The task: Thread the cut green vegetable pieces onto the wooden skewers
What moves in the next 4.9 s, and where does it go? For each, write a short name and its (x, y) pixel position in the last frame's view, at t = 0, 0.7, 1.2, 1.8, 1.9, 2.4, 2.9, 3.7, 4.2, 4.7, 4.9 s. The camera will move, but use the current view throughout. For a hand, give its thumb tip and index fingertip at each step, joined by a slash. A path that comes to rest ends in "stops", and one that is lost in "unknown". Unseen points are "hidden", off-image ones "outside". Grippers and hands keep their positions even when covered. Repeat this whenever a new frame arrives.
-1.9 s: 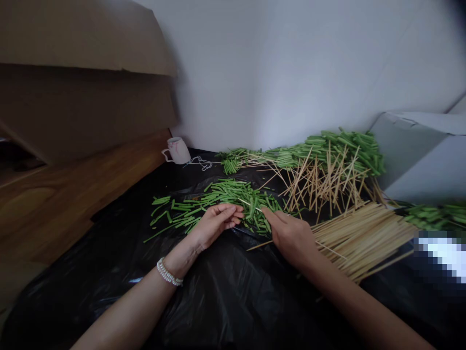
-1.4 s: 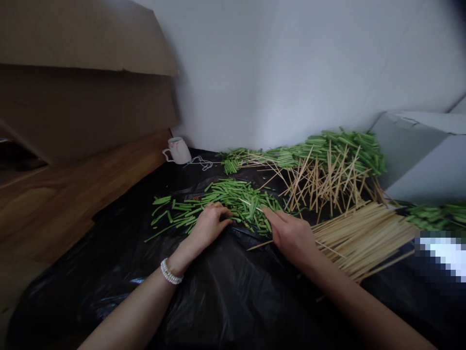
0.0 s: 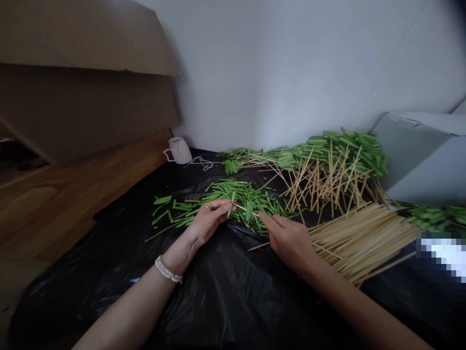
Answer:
cut green vegetable piece: (232, 204) (233, 205) (233, 206) (234, 208) (234, 208) (234, 209) (241, 215) (240, 217) (251, 203) (248, 206) (248, 207)
left hand: (233, 205)/(233, 203) (235, 207)/(235, 205) (235, 209)/(234, 208) (237, 212)/(235, 212) (237, 212)/(235, 212) (237, 210)/(236, 209) (245, 218)/(241, 218) (246, 221)/(241, 221) (235, 207)/(234, 205) (228, 216)/(232, 215) (228, 213)/(232, 213)
right hand: (273, 226)/(259, 214) (271, 227)/(258, 215) (269, 227)/(256, 217) (264, 227)/(253, 223) (265, 227)/(253, 221) (264, 228)/(253, 220) (263, 229)/(252, 223) (264, 230)/(253, 224) (269, 217)/(259, 214) (267, 221)/(257, 216) (266, 222)/(256, 217)

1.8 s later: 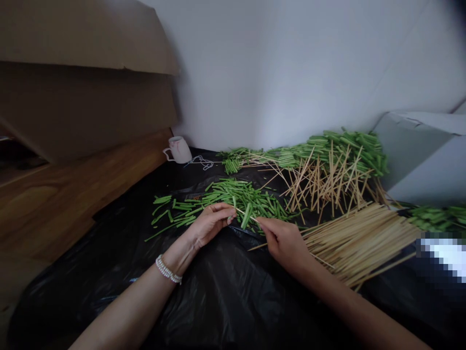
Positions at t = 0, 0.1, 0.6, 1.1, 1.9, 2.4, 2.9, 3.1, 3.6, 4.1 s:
wooden skewer: (256, 220) (256, 220) (256, 220) (255, 222) (254, 223) (263, 211) (261, 214) (261, 215) (258, 218) (258, 219)
cut green vegetable piece: (234, 208) (234, 208) (234, 209) (241, 215) (240, 217) (251, 203) (249, 206) (248, 207) (246, 211) (246, 212)
left hand: (237, 211)/(235, 211) (238, 212)/(235, 212) (238, 210)/(236, 209) (245, 218)/(241, 218) (246, 221)/(241, 221) (235, 207)/(234, 205) (228, 216)/(232, 215) (228, 213)/(232, 212) (233, 205)/(232, 204) (233, 207)/(233, 204)
right hand: (264, 227)/(253, 222) (265, 227)/(253, 221) (264, 228)/(254, 220) (263, 229)/(252, 223) (264, 230)/(253, 224) (269, 217)/(259, 214) (267, 221)/(257, 216) (266, 222)/(257, 217) stops

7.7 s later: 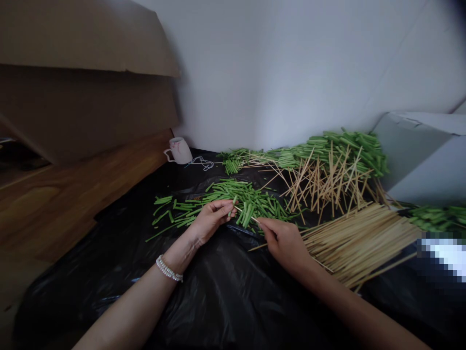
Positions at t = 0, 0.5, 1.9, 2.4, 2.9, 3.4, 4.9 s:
wooden skewer: (257, 221) (257, 222) (254, 222) (267, 209) (267, 209) (260, 215) (256, 222)
cut green vegetable piece: (233, 206) (235, 206) (240, 212) (254, 197) (255, 197) (246, 204) (242, 210)
cut green vegetable piece: hidden hidden hidden hidden (239, 212) (226, 200) (233, 205)
left hand: (234, 207)/(236, 204) (235, 209)/(235, 210) (243, 219)/(243, 217) (240, 211)/(243, 208) (238, 218)/(247, 216) (229, 202)/(226, 197) (232, 207)/(233, 202)
right hand: (263, 226)/(253, 224) (263, 226)/(253, 226) (260, 227)/(252, 232) (267, 214)/(262, 217) (268, 211)/(262, 213) (262, 219)/(256, 222) (260, 226)/(253, 229)

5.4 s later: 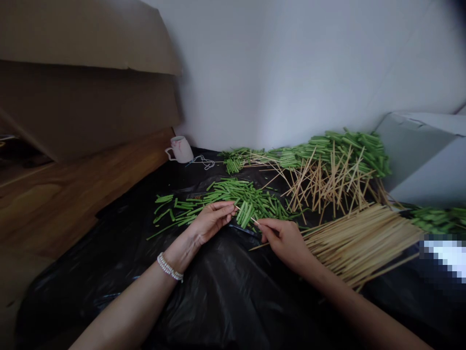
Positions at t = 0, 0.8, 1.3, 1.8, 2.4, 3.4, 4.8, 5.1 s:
wooden skewer: (256, 222) (256, 224) (271, 207) (266, 218) (269, 212) (272, 209) (256, 221) (255, 222)
cut green vegetable piece: (235, 208) (240, 213) (257, 192) (253, 200) (255, 195) (259, 191) (241, 209) (241, 209)
cut green vegetable piece: hidden hidden hidden hidden hidden (244, 207) (233, 199) (233, 201)
left hand: (235, 208)/(235, 204) (239, 213)/(238, 210) (239, 213)/(243, 210) (238, 212)/(243, 207) (238, 217)/(249, 206) (244, 218)/(247, 212) (233, 204)/(234, 199) (232, 203)/(234, 201)
right hand: (261, 226)/(255, 233) (260, 226)/(255, 235) (272, 209)/(266, 210) (268, 221)/(262, 212) (269, 215)/(264, 204) (270, 212)/(267, 202) (258, 225)/(251, 231) (258, 227)/(251, 232)

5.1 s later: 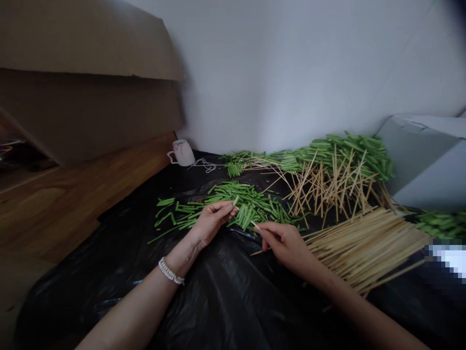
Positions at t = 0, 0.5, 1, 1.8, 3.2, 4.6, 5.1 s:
cut green vegetable piece: (234, 204) (236, 207) (238, 211) (214, 186) hidden hidden hidden
left hand: (234, 206)/(236, 204) (236, 209)/(236, 206) (238, 212)/(237, 211) (224, 198)/(220, 196) (234, 205)/(241, 205) (230, 201)/(233, 202) (238, 215)/(238, 212)
right hand: (260, 231)/(253, 236) (259, 231)/(253, 238) (259, 232)/(255, 242) (266, 228)/(259, 234) (323, 203)/(317, 205) (276, 229)/(260, 221) (278, 232)/(263, 223)

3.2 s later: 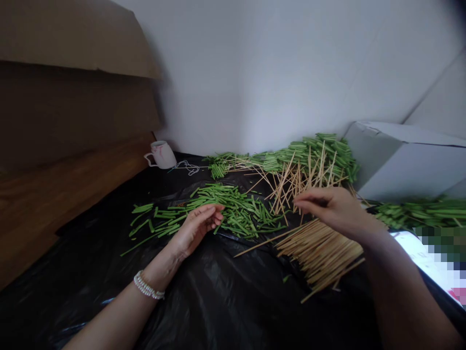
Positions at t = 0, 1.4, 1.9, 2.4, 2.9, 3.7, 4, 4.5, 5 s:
wooden skewer: hidden (244, 227) (246, 227) (247, 218) (244, 226) (245, 223) (247, 220) (248, 228) (250, 216)
cut green vegetable piece: hidden hidden (217, 216) (225, 209) (226, 219) (226, 214) (209, 205) (182, 188) (229, 197)
left hand: (216, 208)/(223, 209) (212, 205)/(215, 206) (221, 219)/(221, 216) (223, 214)/(225, 209) (226, 220)/(228, 217) (222, 217)/(224, 216) (213, 201)/(212, 204) (188, 191)/(189, 190) (227, 201)/(227, 198)
right hand: (299, 202)/(294, 204) (258, 230)/(243, 223) (260, 233)/(246, 225) (262, 228)/(247, 217) (261, 232)/(244, 222) (261, 234)/(244, 220) (261, 230)/(247, 217) (260, 233)/(247, 224) (262, 227)/(247, 211)

